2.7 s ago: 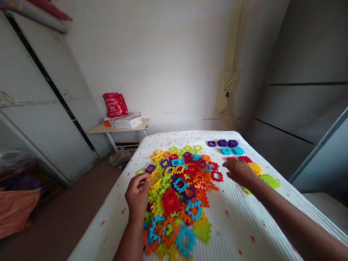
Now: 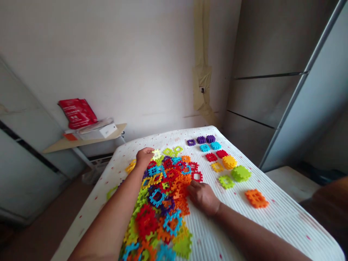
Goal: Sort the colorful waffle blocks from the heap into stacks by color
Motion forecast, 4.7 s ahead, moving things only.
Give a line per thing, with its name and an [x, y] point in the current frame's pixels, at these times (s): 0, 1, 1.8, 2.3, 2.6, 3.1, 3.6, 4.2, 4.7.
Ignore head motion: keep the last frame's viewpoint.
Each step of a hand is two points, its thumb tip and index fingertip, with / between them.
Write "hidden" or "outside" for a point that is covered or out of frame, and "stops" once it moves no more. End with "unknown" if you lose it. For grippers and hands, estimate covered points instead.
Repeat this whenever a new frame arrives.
lime green waffle block: [157, 154] [192, 203] [224, 181] stops
red waffle block: [194, 167] [194, 167] [194, 167] [194, 167] [194, 167] [194, 167] [196, 167] [191, 165] [166, 197]
left hand: [156, 153]/[154, 151] [164, 207]/[164, 193] [110, 204]/[111, 210] [112, 207]/[113, 209] [112, 204]/[114, 205] [184, 172]/[188, 171] [192, 166]/[195, 164] [187, 166]/[192, 165] [166, 193]/[162, 174]
right hand: [189, 191]/[191, 196] [199, 209]/[189, 193] [231, 181]/[225, 178] [227, 179]/[224, 179] [224, 182]/[220, 181] [208, 202]/[210, 207] stops

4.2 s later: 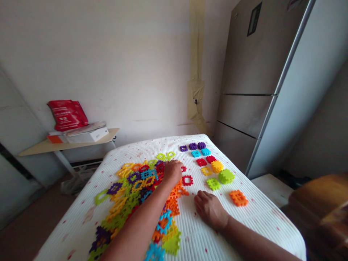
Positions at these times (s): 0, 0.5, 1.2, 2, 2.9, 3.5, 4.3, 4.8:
red waffle block: [183, 169] [159, 196] [159, 202] [198, 160] hidden hidden [201, 161] [201, 161]
left hand: [179, 169]/[183, 169] [158, 193]/[155, 176] [156, 199]/[142, 175] [148, 190]/[141, 177] [148, 191]/[144, 180] [141, 192]/[143, 182] [145, 184]/[153, 176] [148, 183]/[153, 174]
right hand: [197, 204]/[198, 207] [197, 203]/[198, 208] [161, 216]/[156, 194] [200, 164]/[196, 156] unknown

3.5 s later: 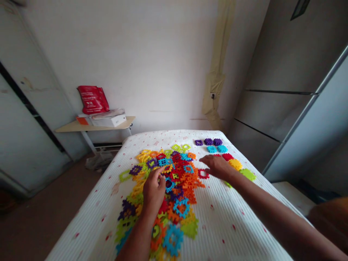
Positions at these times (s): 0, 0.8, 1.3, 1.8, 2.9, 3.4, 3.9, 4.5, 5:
yellow square-frame waffle block: [167, 169] [168, 167] [169, 166] [174, 180] [188, 188] [215, 169] [213, 170] stops
left hand: [162, 176]/[164, 168] [165, 170]/[171, 164] [167, 169]/[171, 162] [170, 186]/[172, 169] [180, 195]/[183, 178] [171, 188]/[173, 176] [171, 187]/[173, 177] [197, 182]/[197, 181] [199, 176]/[199, 172]
right hand: [208, 168]/[201, 162] [199, 194]/[201, 197] [200, 194]/[201, 198] [200, 191]/[198, 191] [192, 195]/[185, 183] [220, 174]/[212, 164] [217, 175]/[209, 167] [216, 195]/[217, 201] [215, 195]/[216, 201]

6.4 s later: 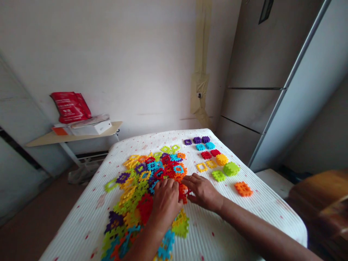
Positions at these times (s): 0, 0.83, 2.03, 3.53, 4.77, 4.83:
red square-frame waffle block: [183, 191] [196, 156] stops
blue square-frame waffle block: [178, 170] [178, 170] [178, 170] [175, 179] [189, 152] [191, 148]
left hand: [181, 197]/[179, 188] [158, 184]/[157, 175] [171, 168]/[174, 166] [171, 176]/[171, 173] [157, 179]/[160, 173] [152, 179]/[155, 175]
right hand: [189, 197]/[180, 185] [197, 162]/[194, 154] [198, 186]/[200, 191] [197, 183]/[195, 184] [192, 159]/[188, 148] [193, 154]/[190, 145]

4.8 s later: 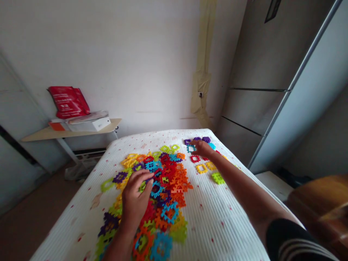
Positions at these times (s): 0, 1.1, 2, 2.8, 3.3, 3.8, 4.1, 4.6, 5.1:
lime green waffle block: [165, 149] [165, 149] [165, 149] [165, 149] [167, 149] [163, 149] [161, 149] [173, 189] [182, 193]
left hand: [150, 180]/[153, 176] [144, 182]/[147, 180] [139, 181]/[141, 177] [157, 163]/[159, 162] [166, 151]/[164, 148] [165, 151]/[163, 148] [161, 153]/[162, 152] [171, 188]/[163, 172] [172, 193]/[164, 176]
right hand: [193, 155]/[190, 145] [192, 153]/[187, 148] [192, 195]/[194, 198] [195, 194]/[196, 199] [195, 195]/[196, 200] [195, 195]/[195, 200] [195, 194]/[195, 199] [182, 207]/[180, 186] [185, 201]/[180, 184]

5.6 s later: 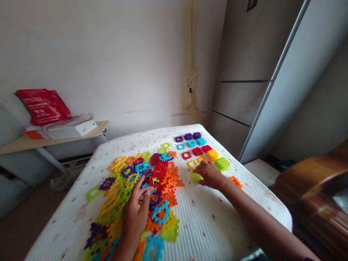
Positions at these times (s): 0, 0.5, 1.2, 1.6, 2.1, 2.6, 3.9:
blue four-hole waffle block: [166, 157] [166, 157] [166, 157] [166, 157] [165, 155] [165, 182] [191, 142]
left hand: [147, 190]/[141, 177] [148, 191]/[144, 178] [150, 165]/[155, 162] [163, 155]/[164, 154] [164, 160]/[161, 152] [161, 189]/[164, 168] [140, 194]/[139, 190]
right hand: [199, 183]/[193, 174] [200, 182]/[193, 176] [189, 193]/[193, 198] [189, 190]/[192, 197] [189, 191]/[191, 197] [184, 191]/[178, 182] [191, 141]/[190, 137]

